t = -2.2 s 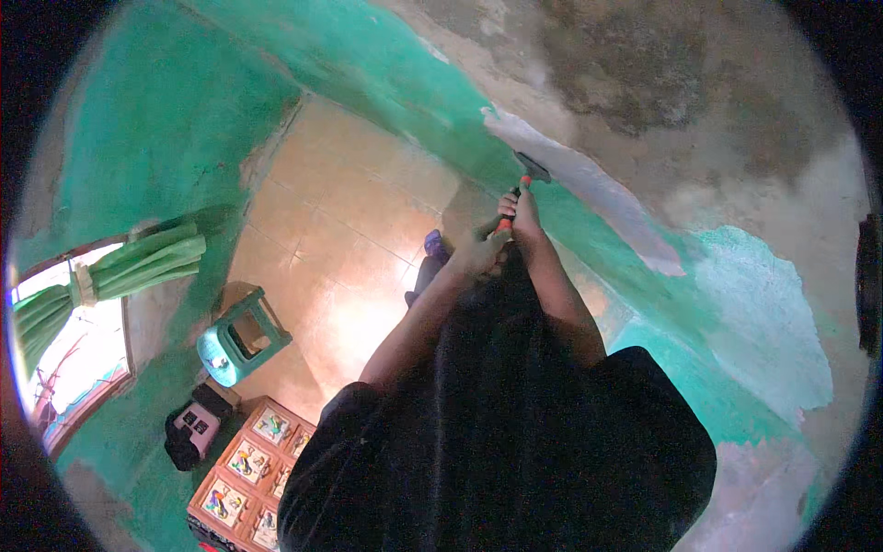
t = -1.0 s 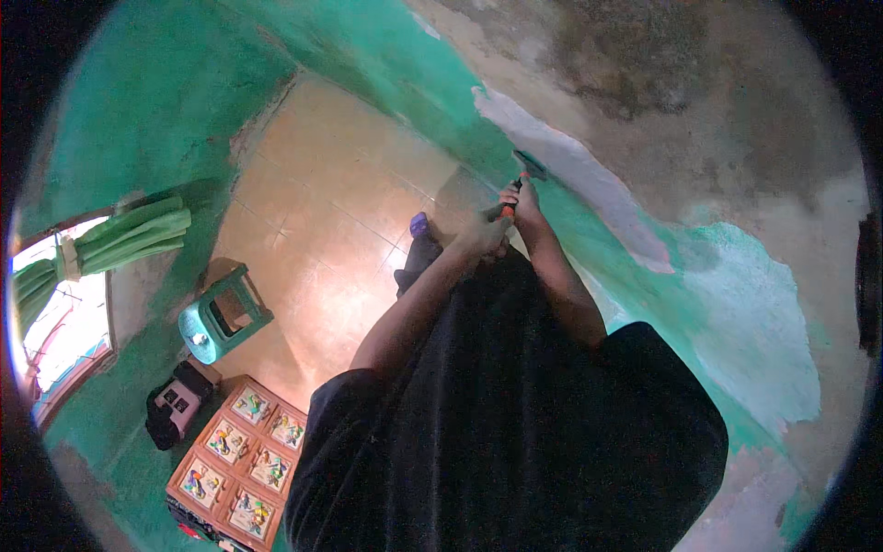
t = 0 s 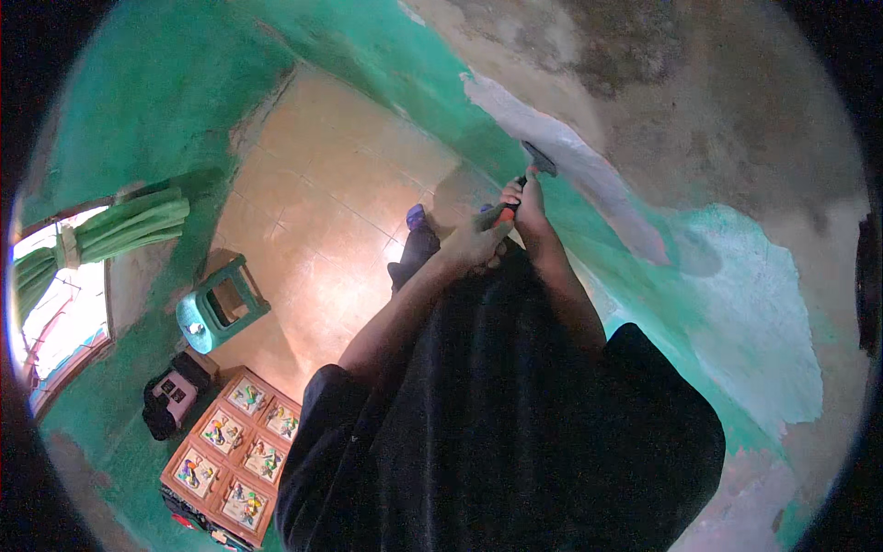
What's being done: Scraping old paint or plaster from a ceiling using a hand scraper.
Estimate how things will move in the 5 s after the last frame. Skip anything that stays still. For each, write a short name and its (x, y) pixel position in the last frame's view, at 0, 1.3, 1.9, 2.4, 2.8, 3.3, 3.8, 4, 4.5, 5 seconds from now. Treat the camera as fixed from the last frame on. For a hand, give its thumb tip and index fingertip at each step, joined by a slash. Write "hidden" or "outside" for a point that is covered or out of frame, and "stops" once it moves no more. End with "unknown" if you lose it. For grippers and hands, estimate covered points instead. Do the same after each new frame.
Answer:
hand scraper with black and orange handle: (516, 195) (525, 202) (526, 206) (529, 207) (533, 209) (543, 220) (546, 221) (546, 224) (544, 219) (519, 197)
left hand: (512, 227)/(513, 218) (524, 230)/(525, 223) (519, 235)/(520, 227) (527, 236)/(528, 229) (532, 235)/(532, 229) (542, 244)/(542, 241) (544, 251)/(544, 240) (544, 250)/(543, 241) (550, 250)/(544, 239) (524, 228)/(519, 219)
right hand: (531, 169)/(519, 181) (543, 174)/(527, 186) (547, 179)/(528, 191) (548, 181)/(533, 192) (547, 181)/(535, 192) (557, 190)/(544, 201) (559, 190)/(547, 202) (561, 193)/(548, 205) (556, 188)/(546, 202) (535, 165)/(520, 180)

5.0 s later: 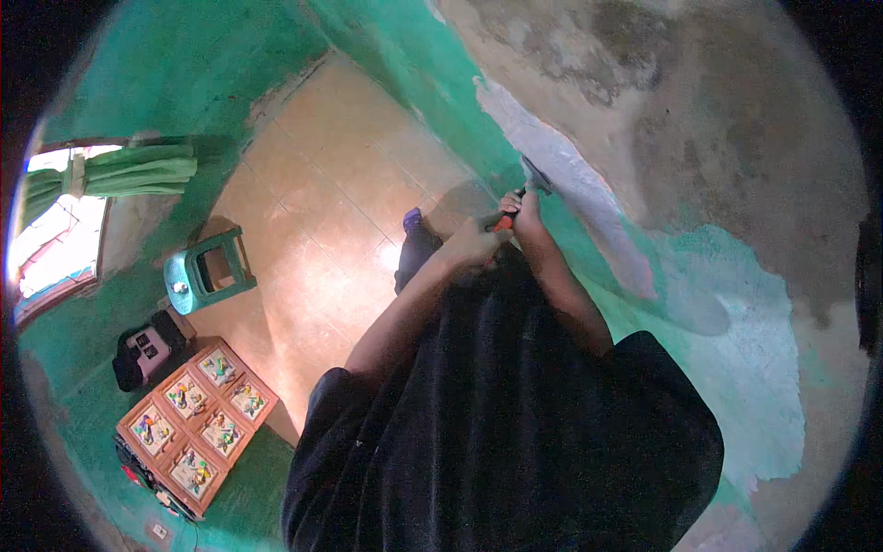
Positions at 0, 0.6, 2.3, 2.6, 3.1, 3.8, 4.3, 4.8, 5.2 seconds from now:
hand scraper with black and orange handle: (513, 206) (474, 163) (477, 166) (482, 171) (489, 178) (514, 200) (519, 202) (507, 190) (487, 165)
left hand: (511, 233)/(509, 225) (462, 184)/(465, 176) (465, 185)/(469, 183) (471, 191)/(474, 187) (481, 202)/(481, 195) (507, 220)/(504, 220) (512, 227)/(511, 225) (501, 219)/(499, 212) (477, 184)/(480, 178)
right hand: (537, 180)/(519, 191) (500, 140)/(485, 150) (502, 143)/(487, 154) (503, 148)/(491, 159) (510, 155)/(497, 167) (532, 178)/(521, 187) (531, 178)/(524, 189) (524, 165)/(513, 177) (504, 142)/(495, 151)

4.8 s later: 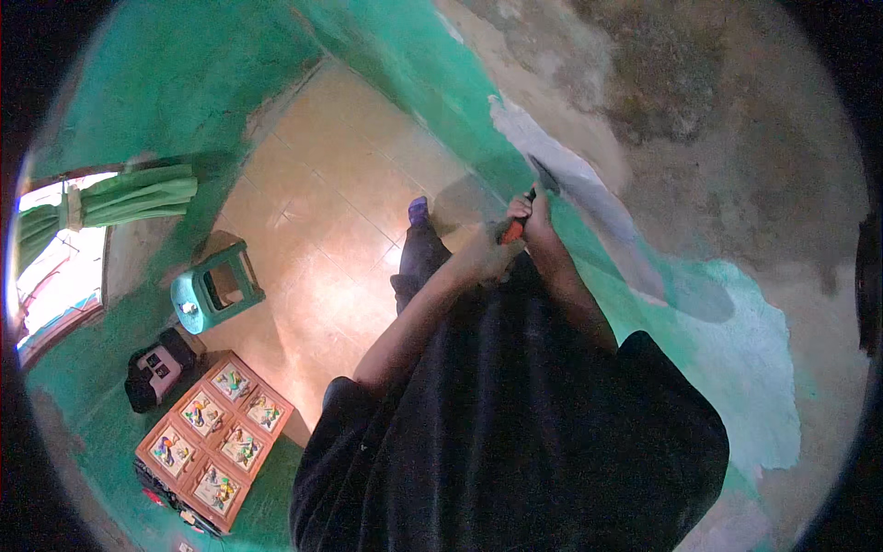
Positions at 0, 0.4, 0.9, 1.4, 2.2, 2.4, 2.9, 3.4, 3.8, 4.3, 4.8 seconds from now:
hand scraper with black and orange handle: (524, 211) (504, 187) (479, 166) (460, 160) (456, 164) (467, 166) (457, 159) (454, 144) (449, 141) (447, 145) (458, 148)
left hand: (523, 246)/(519, 237) (499, 213)/(499, 204) (466, 187)/(471, 182) (448, 184)/(453, 172) (444, 190)/(436, 191) (451, 182)/(444, 180) (446, 167)/(436, 168) (437, 152)/(429, 152) stops
right hand: (538, 182)/(528, 194) (517, 159)/(509, 169) (506, 140)/(488, 152) (493, 137)/(476, 152) (474, 125)/(474, 137) (482, 132)/(481, 138) (486, 136)/(479, 143) (468, 118)/(464, 123) (465, 117)/(457, 121) (474, 125)/(470, 131) (482, 125)/(479, 129)

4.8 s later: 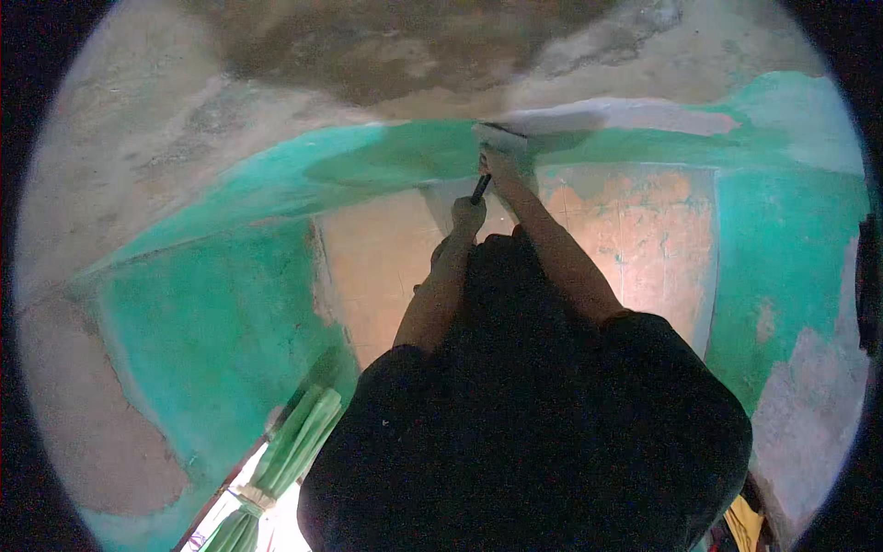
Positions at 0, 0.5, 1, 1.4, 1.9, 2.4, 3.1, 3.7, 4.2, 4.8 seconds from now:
left hand: (479, 200)/(475, 210) (472, 205)/(466, 212) (473, 205)/(468, 212) (468, 204)/(465, 211) (473, 204)/(467, 210) (470, 203)/(464, 208) (474, 209)/(468, 214) (501, 199)/(497, 204) (502, 198)/(496, 204) (496, 205)/(487, 213)

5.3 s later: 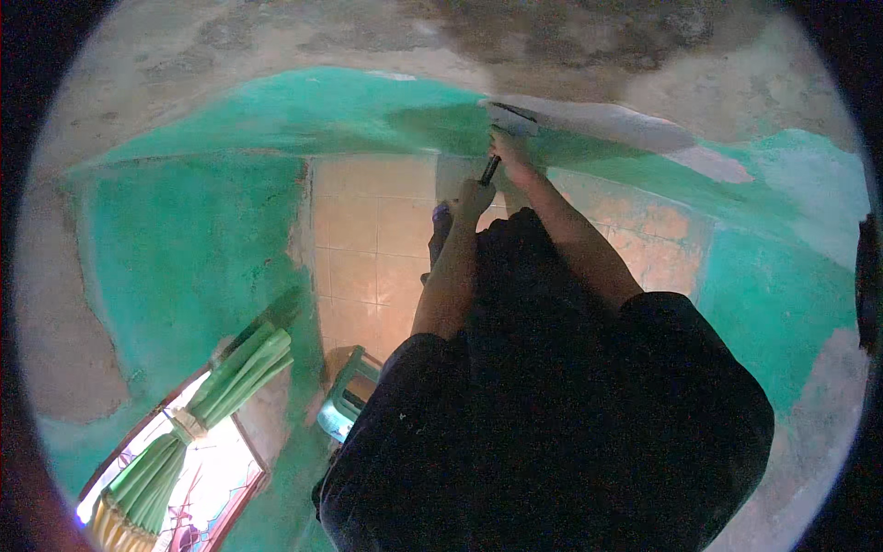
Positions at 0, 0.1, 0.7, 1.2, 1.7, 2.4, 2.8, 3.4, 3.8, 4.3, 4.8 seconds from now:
hand scraper with black and orange handle: (493, 163) (490, 161) (492, 163) (471, 163) (477, 166) (477, 163) (482, 169) (476, 166) (481, 165) (484, 167) (475, 170)
left hand: (492, 186)/(482, 191) (482, 184)/(475, 191) (478, 186)/(470, 193) (465, 185)/(454, 188) (473, 186)/(464, 195) (463, 188)/(453, 189) (475, 191)/(464, 195) stops
right hand: (489, 128)/(487, 136) (484, 131)/(483, 136) (478, 127)/(478, 135) (469, 125)/(471, 134) (482, 128)/(479, 133) (479, 124)/(481, 134) (491, 131)/(494, 141) (482, 126)/(484, 137) (489, 129)/(489, 138) (487, 135)/(486, 138) (478, 132)/(482, 142)

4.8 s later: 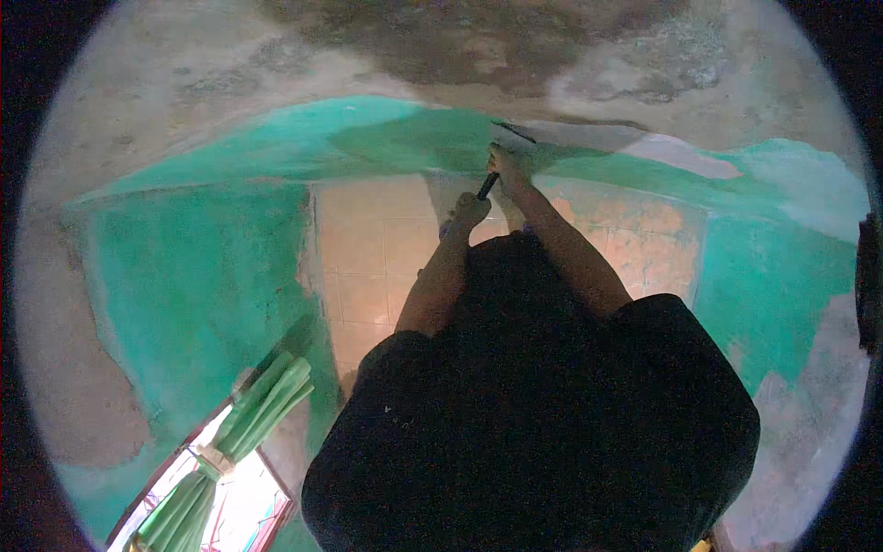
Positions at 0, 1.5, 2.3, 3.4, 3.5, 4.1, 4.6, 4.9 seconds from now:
hand scraper with black and orange handle: (490, 179) (497, 174) (471, 186) (428, 194) (444, 191) stops
left hand: (484, 198)/(476, 204) (490, 196)/(480, 205) (459, 213)/(461, 205) (404, 233)/(413, 225) (411, 230)/(420, 222) (421, 233)/(427, 232) (425, 231)/(432, 223) (438, 230)/(441, 221)
right hand: (491, 144)/(495, 153) (499, 140)/(501, 151) (481, 155)/(478, 152) (442, 159)/(457, 148) (450, 153)/(457, 150) (450, 158)/(456, 150) (466, 148)/(458, 149) (475, 143)/(462, 150)

